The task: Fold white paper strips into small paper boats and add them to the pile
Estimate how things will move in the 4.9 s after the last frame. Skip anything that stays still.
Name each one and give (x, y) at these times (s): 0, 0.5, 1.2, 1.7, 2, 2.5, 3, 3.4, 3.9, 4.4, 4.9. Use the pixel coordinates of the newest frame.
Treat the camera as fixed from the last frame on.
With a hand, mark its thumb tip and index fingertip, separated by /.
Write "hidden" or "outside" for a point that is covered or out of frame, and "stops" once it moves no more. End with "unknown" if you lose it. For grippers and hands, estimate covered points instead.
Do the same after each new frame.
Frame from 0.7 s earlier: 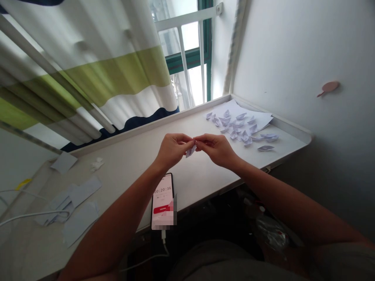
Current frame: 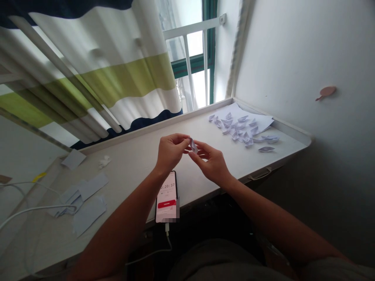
small white paper boat: (193, 146) (193, 152) (197, 156) (199, 152) (197, 158) (192, 160) (196, 162) (201, 157) (235, 152) (303, 140) (299, 141)
left hand: (193, 140)/(193, 139) (192, 149)/(191, 150) (191, 160)/(192, 162) (194, 159)/(195, 159) (196, 159)/(195, 158) (193, 160)/(192, 163) (197, 162)/(196, 167) (202, 157)/(201, 162) (228, 154)/(231, 156) (258, 144)/(256, 148) (261, 143)/(262, 144)
right hand: (188, 153)/(188, 142) (194, 150)/(190, 150) (196, 153)/(194, 160) (193, 153)/(193, 148) (198, 160)/(190, 153) (193, 161)/(190, 151) (196, 162)/(194, 152) (201, 156)/(201, 153) (234, 147)/(236, 150) (294, 138)/(301, 142) (290, 132)/(293, 138)

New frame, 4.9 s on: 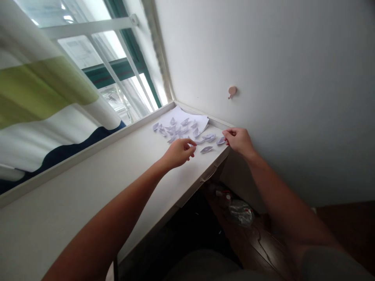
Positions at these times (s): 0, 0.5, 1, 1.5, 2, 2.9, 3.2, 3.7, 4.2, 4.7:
small white paper boat: (221, 141) hidden hidden hidden hidden (191, 158) stops
white paper sheet: hidden hidden outside outside outside (69, 198) (75, 201) (63, 197) (88, 190) (88, 190)
white paper sheet: hidden hidden hidden hidden hidden (77, 187) (90, 188) (94, 184) (97, 195) hidden
left hand: (196, 149)/(198, 149) outside outside outside outside (60, 192)/(71, 191) (68, 192)/(80, 194) (73, 189)/(56, 189) (79, 191)/(88, 185) (86, 192)/(93, 189)
right hand: (219, 130)/(222, 135) (68, 232)/(67, 232) outside outside outside (83, 181)/(102, 178) (87, 185)/(104, 182) (92, 186)/(101, 178) (90, 179)/(93, 185) (87, 193)/(95, 184)

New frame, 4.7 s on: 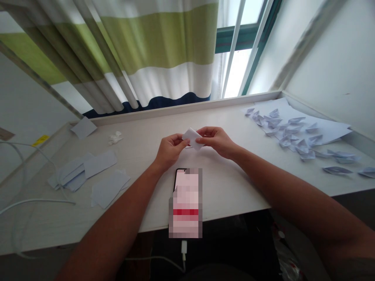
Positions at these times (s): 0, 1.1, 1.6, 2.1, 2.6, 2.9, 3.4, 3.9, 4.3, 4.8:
right hand: (194, 141)/(194, 136) (195, 134)/(194, 142) (194, 133)/(194, 142) (193, 134)/(196, 144) (193, 138)/(193, 141) (193, 142)/(192, 139) (191, 141)/(192, 140) (195, 137)/(192, 139) (192, 142)/(193, 145) (191, 140)/(194, 145)

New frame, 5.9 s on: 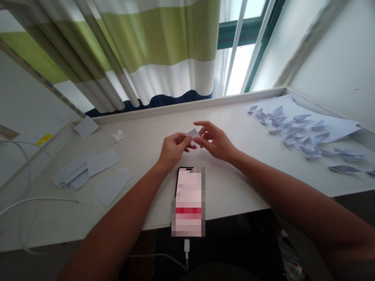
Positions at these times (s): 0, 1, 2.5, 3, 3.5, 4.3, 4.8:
white paper sheet: (193, 136) (191, 138) (197, 142) (198, 144) (197, 141) (195, 134) (196, 133)
left hand: (196, 135)/(192, 140) (199, 141)/(192, 129) (200, 143)/(194, 137) (200, 144)/(195, 142) (196, 139)/(193, 137) (196, 138)/(189, 133) (200, 141)/(193, 136)
right hand: (191, 139)/(191, 128) (193, 138)/(197, 137) (194, 138)/(196, 141) (192, 138)/(197, 142) (190, 145)/(199, 148) (194, 142)/(189, 142) (193, 139)/(198, 137)

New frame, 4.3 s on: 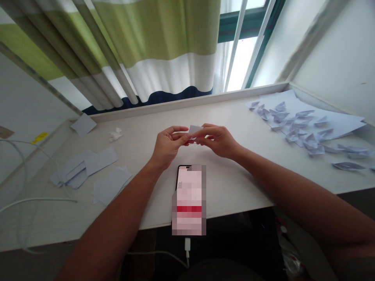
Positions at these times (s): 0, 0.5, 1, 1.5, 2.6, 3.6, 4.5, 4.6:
white paper sheet: (195, 131) (196, 130) (198, 132) (198, 133) (195, 128) (192, 137) stops
left hand: (196, 135)/(189, 130) (200, 138)/(193, 133) (201, 139)/(198, 137) (201, 140)/(200, 139) (197, 133)/(195, 139) (197, 134)/(191, 135) (195, 133)/(191, 138) (196, 133)/(191, 139)
right hand: (194, 139)/(189, 139) (193, 136)/(199, 134) (193, 137)/(201, 126) (194, 133)/(203, 140) (197, 128)/(202, 131) (191, 143)/(191, 138) (192, 141)/(191, 136) (191, 146)/(189, 140)

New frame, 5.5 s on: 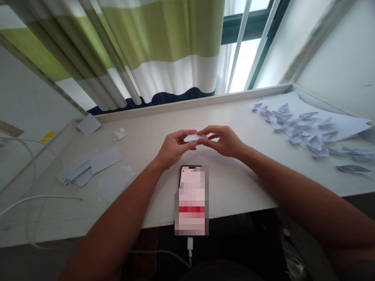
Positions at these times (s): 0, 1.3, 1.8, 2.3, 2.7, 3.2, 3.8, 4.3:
left hand: (201, 144)/(199, 132) (198, 136)/(194, 132) (197, 137)/(191, 133) (198, 137)/(191, 135) (198, 137)/(190, 129) (195, 133)/(187, 132) (200, 140)/(195, 128) (199, 137)/(194, 130)
right hand: (197, 141)/(195, 138) (198, 135)/(199, 136) (200, 133)/(199, 134) (199, 134)/(203, 134) (199, 134)/(205, 130) (198, 137)/(201, 127) (199, 135)/(199, 131) (197, 137)/(196, 131)

